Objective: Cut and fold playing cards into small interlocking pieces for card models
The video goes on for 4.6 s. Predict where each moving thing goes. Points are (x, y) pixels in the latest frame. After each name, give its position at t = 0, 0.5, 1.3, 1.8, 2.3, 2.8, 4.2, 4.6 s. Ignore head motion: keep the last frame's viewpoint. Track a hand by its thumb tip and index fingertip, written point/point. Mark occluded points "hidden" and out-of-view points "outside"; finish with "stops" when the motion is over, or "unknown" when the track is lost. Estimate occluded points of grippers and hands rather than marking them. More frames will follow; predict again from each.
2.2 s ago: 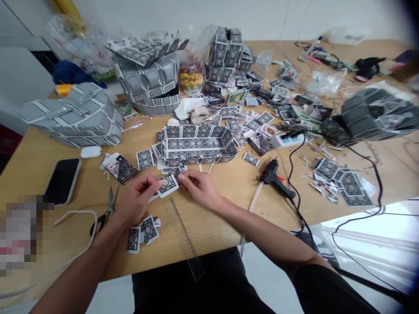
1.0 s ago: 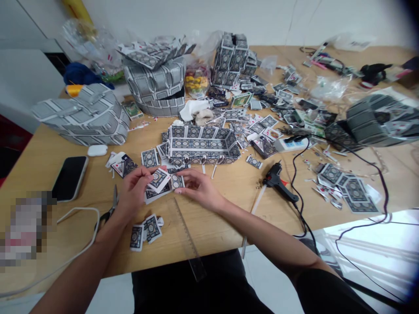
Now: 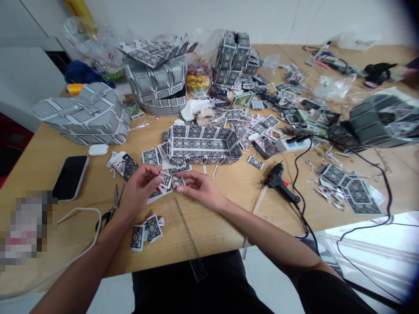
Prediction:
left hand: (163, 177)/(156, 176) (168, 181)/(160, 178) (162, 177)/(153, 175) (169, 188)/(155, 174) (170, 189)/(161, 170) (170, 192)/(164, 176) (158, 182)/(160, 175) (159, 184)/(160, 174)
right hand: (175, 191)/(174, 178) (174, 193)/(177, 178) (183, 177)/(183, 174) (182, 180)/(181, 170) (183, 181)/(182, 171) (182, 181)/(180, 172) (186, 178)/(188, 174) (186, 178)/(185, 178)

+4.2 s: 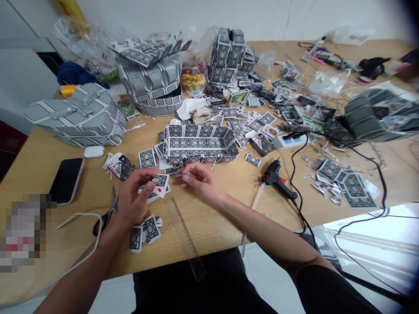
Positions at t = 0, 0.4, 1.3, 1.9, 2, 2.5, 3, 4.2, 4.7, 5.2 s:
cut playing card piece with red diamonds: (161, 180) (162, 181) (165, 179) (166, 182) (166, 182) (168, 184) (169, 184) (172, 190) (170, 186) (169, 185)
cut playing card piece with black patterned back: (178, 174) (178, 178) (179, 178) (178, 180) (178, 181) (176, 182) (176, 183) stops
left hand: (155, 183)/(157, 175) (156, 184)/(158, 175) (167, 187)/(160, 176) (168, 191)/(162, 178) (168, 192)/(163, 179) (171, 195)/(166, 181) (174, 195)/(168, 181) (172, 196)/(166, 175) stops
right hand: (183, 178)/(185, 173) (183, 178)/(182, 178) (180, 182)/(181, 170) (179, 183)/(177, 171) (179, 184)/(177, 172) (178, 186)/(175, 173) (176, 188)/(174, 173) (173, 199)/(173, 177) (174, 198)/(172, 178) (174, 198)/(173, 184)

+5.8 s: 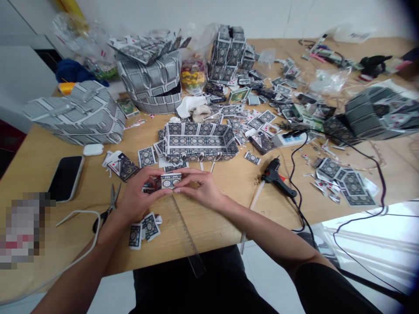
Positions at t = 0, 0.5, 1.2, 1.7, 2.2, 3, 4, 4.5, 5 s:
cut playing card piece with black patterned back: (174, 181) (174, 181) (174, 182) (172, 180) (174, 179) (176, 187) (176, 190) stops
left hand: (170, 190)/(164, 175) (170, 190)/(165, 175) (170, 189)/(169, 176) (168, 186)/(164, 176) (171, 188)/(166, 172) (164, 184)/(169, 176) (167, 187)/(167, 184) (166, 187)/(166, 183) (167, 189)/(168, 187)
right hand: (174, 193)/(175, 189) (174, 192)/(176, 191) (174, 191)/(176, 174) (175, 189)/(175, 182) (175, 191)/(172, 173) (179, 181)/(176, 177) (174, 186)/(174, 185) (175, 185)/(175, 187) (175, 190)/(176, 180)

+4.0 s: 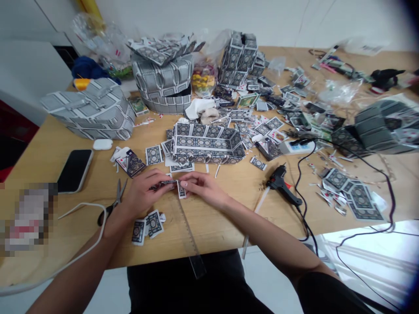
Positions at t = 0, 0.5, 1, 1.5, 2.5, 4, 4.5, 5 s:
cut playing card piece with red diamonds: (170, 181) (169, 180) (172, 187) (173, 182) (174, 170) (169, 165) stops
cut playing card piece with black patterned back: (181, 189) (181, 190) (180, 192) (178, 182) (178, 161) (183, 163) stops
left hand: (172, 185)/(172, 182) (171, 185)/(172, 181) (172, 187)/(173, 185) (169, 189)/(174, 173) (168, 179)/(168, 177) (170, 178)/(169, 177) (173, 181)/(171, 178) (169, 182)/(173, 178)
right hand: (180, 185)/(179, 184) (181, 184)/(181, 186) (181, 189)/(181, 179) (182, 186)/(182, 176) (178, 172)/(186, 158) (182, 174)/(177, 170) (177, 178)/(175, 179) (175, 182)/(175, 180)

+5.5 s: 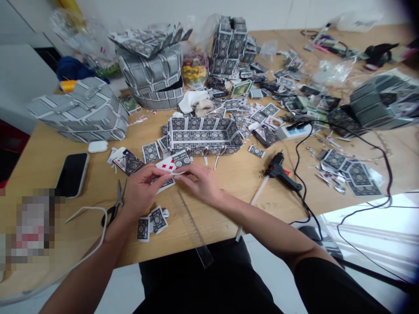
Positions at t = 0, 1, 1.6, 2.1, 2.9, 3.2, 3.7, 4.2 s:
cut playing card piece with black patterned back: (181, 159) (182, 161) (182, 165) (186, 166) (188, 168) (187, 171) (186, 166) (179, 161)
left hand: (170, 175)/(169, 175) (170, 174)/(163, 177) (170, 174)/(163, 176) (175, 177)/(159, 169) (176, 179)/(171, 183) stops
right hand: (175, 178)/(173, 174) (176, 176)/(175, 176) (172, 180)/(178, 156) (174, 176)/(182, 160) (171, 181)/(181, 164) (170, 181)/(178, 176) (171, 177)/(176, 181) (174, 175)/(178, 176)

